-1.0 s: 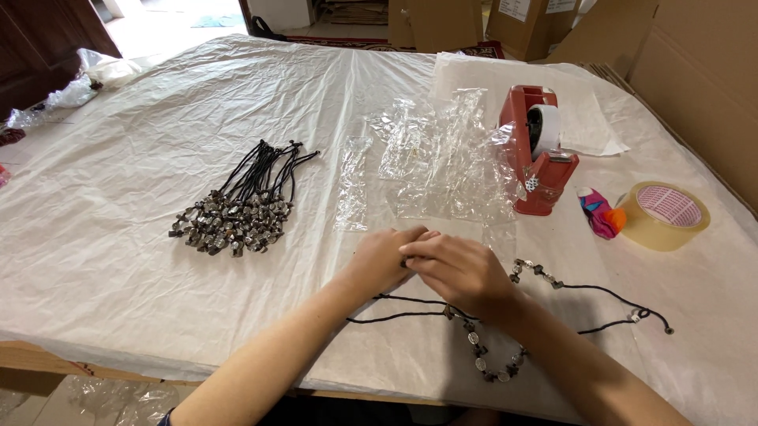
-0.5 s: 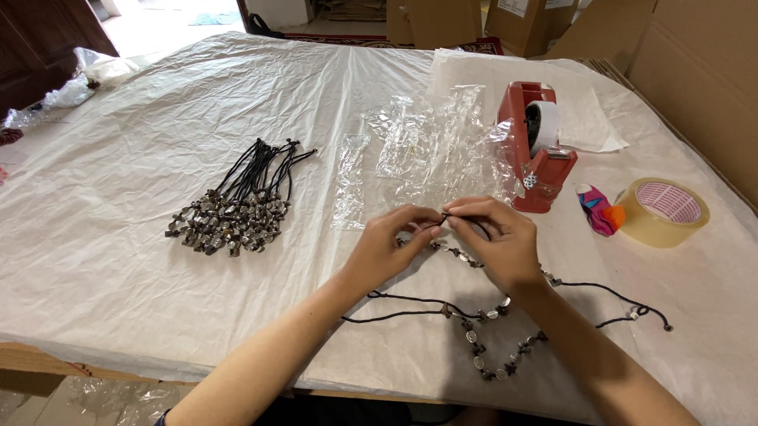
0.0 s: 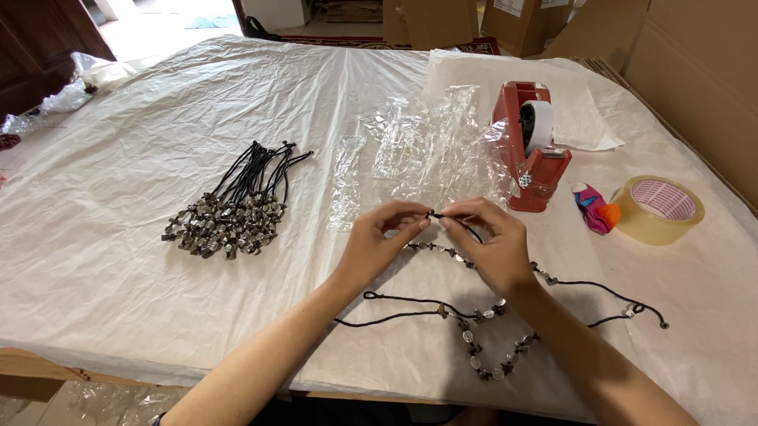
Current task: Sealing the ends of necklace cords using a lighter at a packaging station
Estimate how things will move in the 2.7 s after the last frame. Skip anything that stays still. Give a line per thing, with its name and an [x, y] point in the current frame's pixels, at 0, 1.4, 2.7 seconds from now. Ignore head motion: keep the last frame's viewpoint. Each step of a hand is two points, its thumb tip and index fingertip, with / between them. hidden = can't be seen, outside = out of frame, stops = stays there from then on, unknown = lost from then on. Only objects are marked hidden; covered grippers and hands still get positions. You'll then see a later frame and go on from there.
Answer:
left hand: [430, 225]/[428, 208] [428, 228]/[430, 218] [431, 232]/[432, 225]

